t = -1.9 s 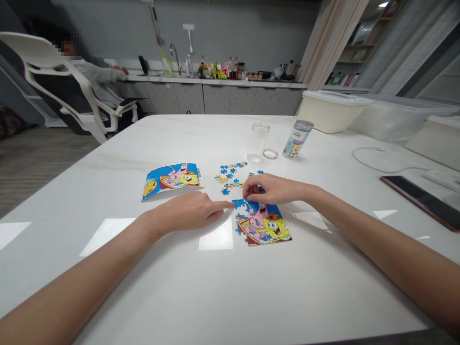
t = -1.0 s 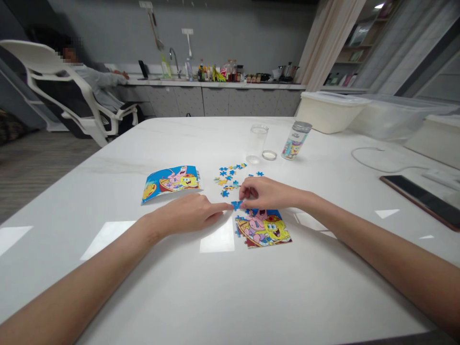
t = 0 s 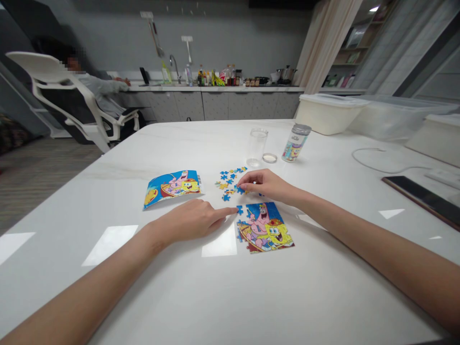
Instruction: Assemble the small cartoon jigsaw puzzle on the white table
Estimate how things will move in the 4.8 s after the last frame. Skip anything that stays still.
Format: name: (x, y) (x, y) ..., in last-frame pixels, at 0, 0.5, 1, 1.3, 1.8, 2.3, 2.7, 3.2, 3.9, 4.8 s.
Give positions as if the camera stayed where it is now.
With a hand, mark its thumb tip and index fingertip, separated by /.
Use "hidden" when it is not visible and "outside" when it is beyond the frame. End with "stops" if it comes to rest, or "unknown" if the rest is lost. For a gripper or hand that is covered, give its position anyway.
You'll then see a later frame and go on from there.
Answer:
blue puzzle piece: (239, 186) (250, 170) (257, 172) (256, 172) (255, 175) (252, 175) hidden hidden hidden hidden
blue and dark red puzzle piece: hidden hidden hidden hidden hidden hidden hidden hidden (249, 184) (270, 185)
left hand: (220, 218)/(234, 211) (218, 218)/(231, 214) (222, 215)/(226, 212) (221, 216)/(225, 214) (221, 217)/(225, 213) (221, 217)/(227, 212) (221, 217)/(227, 212) (221, 217)/(227, 211) (221, 216)/(227, 210) (230, 210)/(229, 205)
right hand: (239, 187)/(237, 189) (252, 172)/(248, 172) (262, 177)/(253, 170) (260, 177)/(253, 169) (258, 179)/(256, 163) (252, 178)/(255, 164) (248, 176)/(252, 168) (251, 180)/(247, 177) (250, 188)/(243, 186) (270, 180)/(273, 178)

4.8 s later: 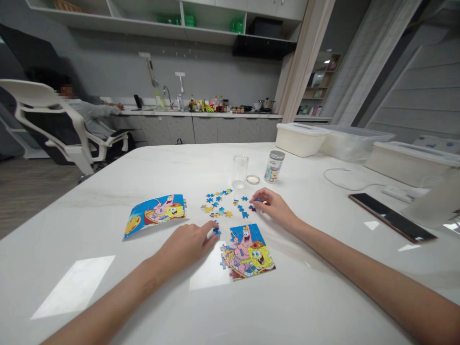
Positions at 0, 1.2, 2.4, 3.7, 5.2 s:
left hand: (214, 235)/(214, 229) (212, 242)/(215, 233) (213, 236)/(214, 228) (212, 239)/(214, 235) (196, 196)/(197, 198)

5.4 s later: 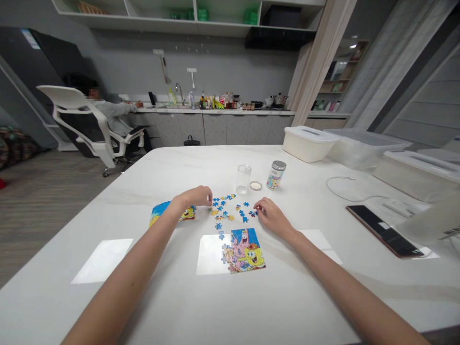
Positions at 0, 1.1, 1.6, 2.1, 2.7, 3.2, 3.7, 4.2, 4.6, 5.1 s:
left hand: (209, 204)/(210, 205) (218, 222)/(217, 216) (209, 220)/(210, 213) (225, 230)/(224, 220) (222, 232)/(221, 222) (224, 228)/(221, 221) (223, 220)/(221, 217) (218, 217)/(215, 215) stops
right hand: (260, 210)/(254, 211) (260, 211)/(255, 211) (262, 212)/(254, 210) (252, 220)/(246, 221) (251, 222)/(244, 219) (261, 208)/(254, 208) (263, 212)/(258, 211) (263, 215)/(260, 214) stops

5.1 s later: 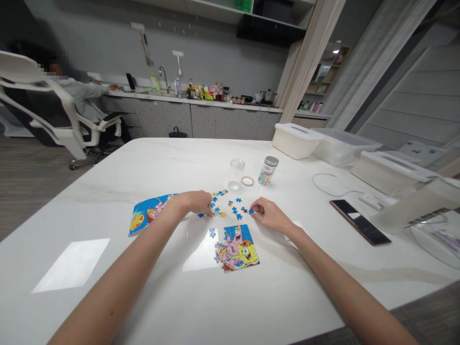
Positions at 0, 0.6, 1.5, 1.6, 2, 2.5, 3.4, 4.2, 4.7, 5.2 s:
blue puzzle piece: hidden (216, 216) (219, 228) (220, 229) (217, 227) (219, 233) (222, 229) (222, 232) (218, 232) (218, 232)
left hand: (210, 215)/(206, 212) (214, 218)/(212, 218) (218, 225)/(217, 232) (219, 226)/(218, 233) (217, 223)/(214, 230) (218, 229)/(218, 235) (220, 230)/(220, 232) (221, 237)/(225, 239) (221, 235)/(222, 231) (220, 234)/(221, 230)
right hand: (253, 214)/(251, 211) (247, 214)/(244, 215) (235, 219)/(229, 220) (236, 219)/(230, 221) (240, 218)/(235, 220) (239, 221)/(233, 226) stops

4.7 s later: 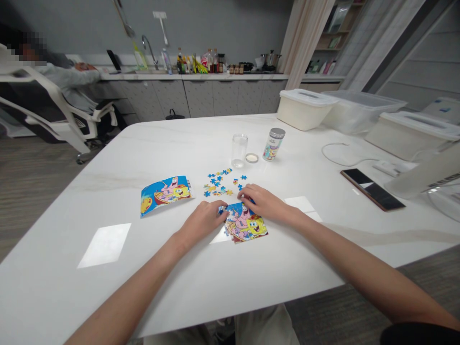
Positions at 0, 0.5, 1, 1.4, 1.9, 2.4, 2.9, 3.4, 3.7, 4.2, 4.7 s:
blue puzzle piece: (225, 209) (225, 209) (225, 207) (228, 208) (228, 207) (232, 205) (231, 211) (207, 205) stops
left hand: (228, 211)/(228, 208) (227, 211)/(228, 207) (228, 211)/(229, 207) (228, 211)/(228, 208) (227, 205)/(225, 209) (223, 195)/(220, 198) (236, 214)/(229, 218) (207, 209)/(203, 213) (205, 208)/(203, 212) (208, 196)/(207, 194) (206, 197)/(206, 193)
right hand: (244, 199)/(240, 202) (243, 199)/(240, 201) (242, 199)/(239, 201) (242, 210)/(232, 214) (240, 208)/(233, 211) (234, 204)/(233, 207) (233, 207)/(233, 215) (240, 193)/(241, 206) (240, 194)/(241, 207) (238, 196)/(241, 209) (247, 189)/(246, 195)

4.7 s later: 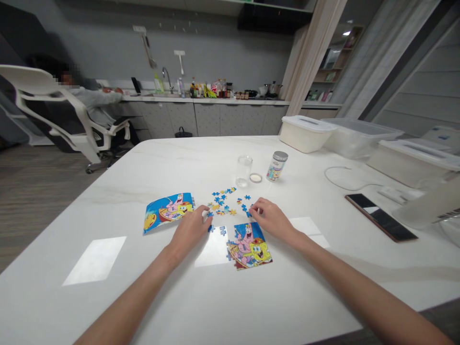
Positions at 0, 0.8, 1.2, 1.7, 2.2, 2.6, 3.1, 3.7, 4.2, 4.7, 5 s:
blue puzzle piece: (249, 214) (249, 214) (249, 214) (247, 214) (250, 214) (257, 203) (257, 203) (257, 205) hidden hidden hidden
right hand: (252, 210)/(250, 216) (252, 213)/(253, 213) (268, 205)/(262, 205) (251, 213)/(246, 211) (252, 216)/(249, 214) (258, 202)/(255, 203) (262, 203)/(258, 199) (260, 207)/(259, 205) (256, 204)/(249, 199) (255, 207)/(248, 206) (256, 208)/(248, 205)

